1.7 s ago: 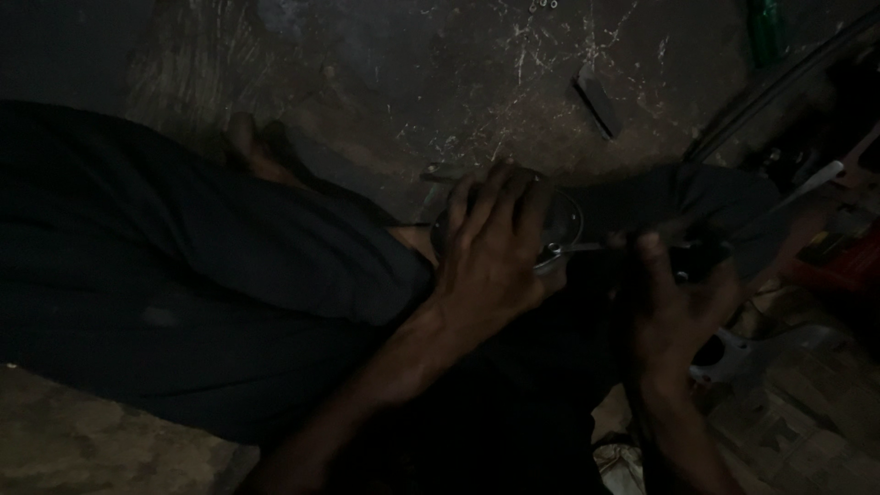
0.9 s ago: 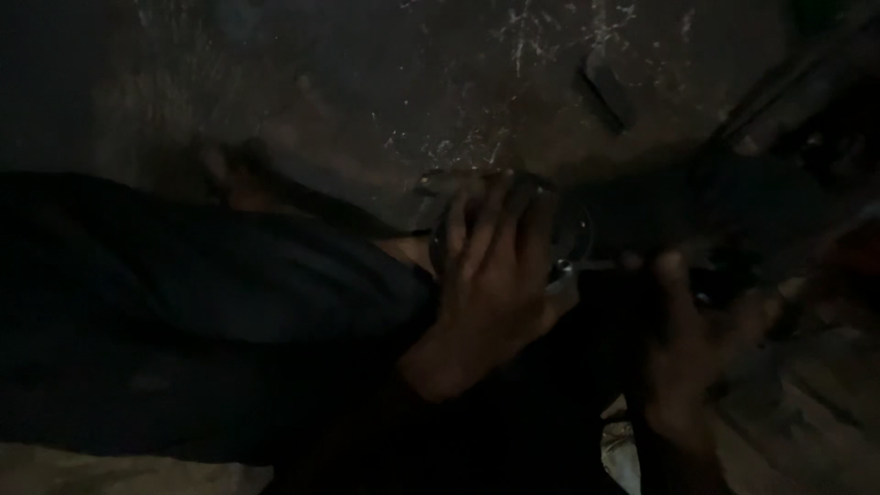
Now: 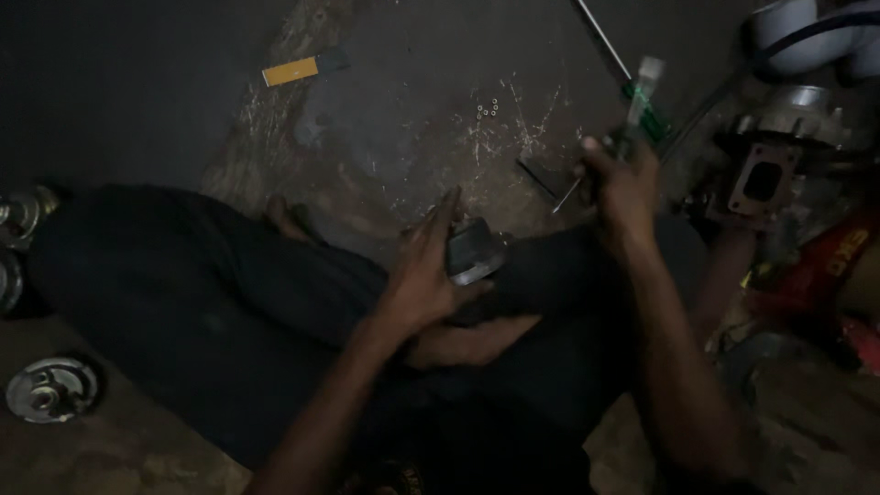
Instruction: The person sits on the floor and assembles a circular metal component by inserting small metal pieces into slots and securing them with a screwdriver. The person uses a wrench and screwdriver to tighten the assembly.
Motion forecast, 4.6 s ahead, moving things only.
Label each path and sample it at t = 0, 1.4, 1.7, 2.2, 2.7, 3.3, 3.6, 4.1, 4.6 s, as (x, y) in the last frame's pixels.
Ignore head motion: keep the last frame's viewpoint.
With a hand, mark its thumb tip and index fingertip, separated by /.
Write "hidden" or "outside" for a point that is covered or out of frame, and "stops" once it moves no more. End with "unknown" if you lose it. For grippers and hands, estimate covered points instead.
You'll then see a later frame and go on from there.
short green-handled screwdriver: (591, 172) (554, 103) stops
small silver wrench: (639, 100) hidden (567, 138) stops
tiny metal nut: hidden (501, 103) (503, 238) (503, 248) (508, 248) (515, 248) hidden hidden hidden
left hand: (491, 287)/(456, 193) (501, 274)/(488, 224) (503, 276)/(482, 223) (502, 278)/(480, 229) (547, 299)/(490, 237) (513, 284)/(494, 238) (511, 277)/(493, 237) (511, 280)/(490, 238) (509, 273)/(489, 239)
right hand: (590, 148)/(599, 147) (503, 106)/(498, 95) (512, 234)/(504, 221) (514, 249)/(509, 243) (526, 242)/(518, 236) (531, 241)/(518, 236) (522, 250)/(507, 240) (514, 254)/(495, 229) (519, 236)/(538, 252)

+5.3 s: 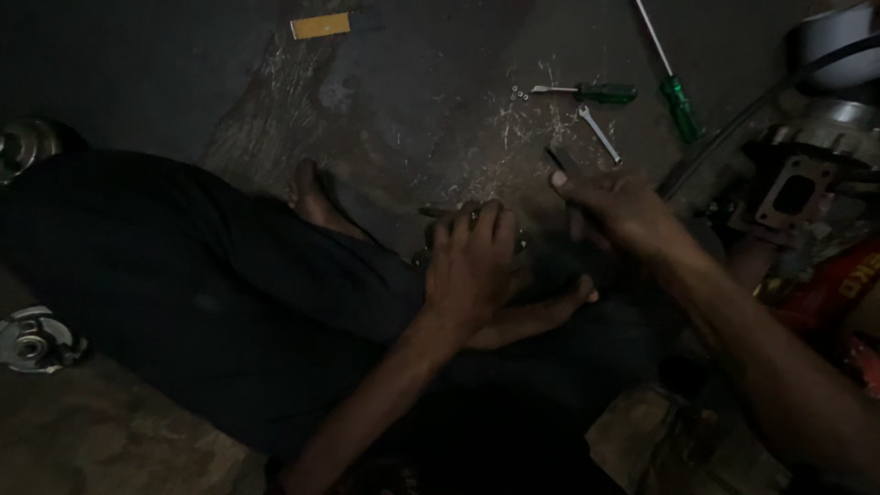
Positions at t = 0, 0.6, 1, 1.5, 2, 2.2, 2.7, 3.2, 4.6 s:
round metal horn with chrome grille: (476, 241) (474, 240) (475, 246) (478, 234) (434, 199) (437, 202) (438, 218) (436, 220) (426, 211)
short green-handled screwdriver: (587, 92) (587, 92) (587, 92) (587, 92) (605, 134) (533, 200) (501, 210) (499, 210) (442, 175)
left hand: (523, 269)/(508, 222) (521, 271)/(506, 222) (521, 264)/(510, 215) (536, 256)/(534, 225) (431, 142)/(425, 139) (439, 163)/(429, 151) (442, 187)/(428, 163) (446, 186)/(427, 165) (422, 171)/(415, 163)
right hand: (558, 189)/(583, 230) (564, 184)/(572, 233) (545, 204)/(549, 198) (591, 115)/(617, 80) (587, 154)/(597, 117) (556, 222)/(555, 183) (517, 251)/(496, 201) (525, 242)/(511, 201) (463, 194)/(474, 127)

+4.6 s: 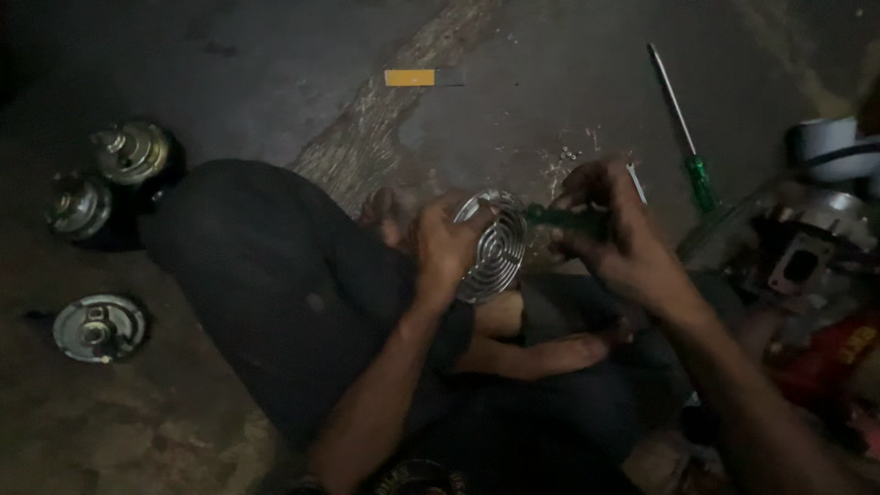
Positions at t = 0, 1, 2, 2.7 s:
round metal horn with chrome grille: (487, 247) (478, 235) (489, 241) (491, 267)
short green-handled screwdriver: (547, 216) (490, 191) (510, 214) (553, 277)
left hand: (490, 212)/(480, 203) (469, 195)/(447, 193) (492, 204)/(468, 190) (502, 260)/(494, 228)
right hand: (556, 234)/(568, 179) (529, 176)/(551, 128) (567, 241)/(538, 191) (579, 288)/(565, 287)

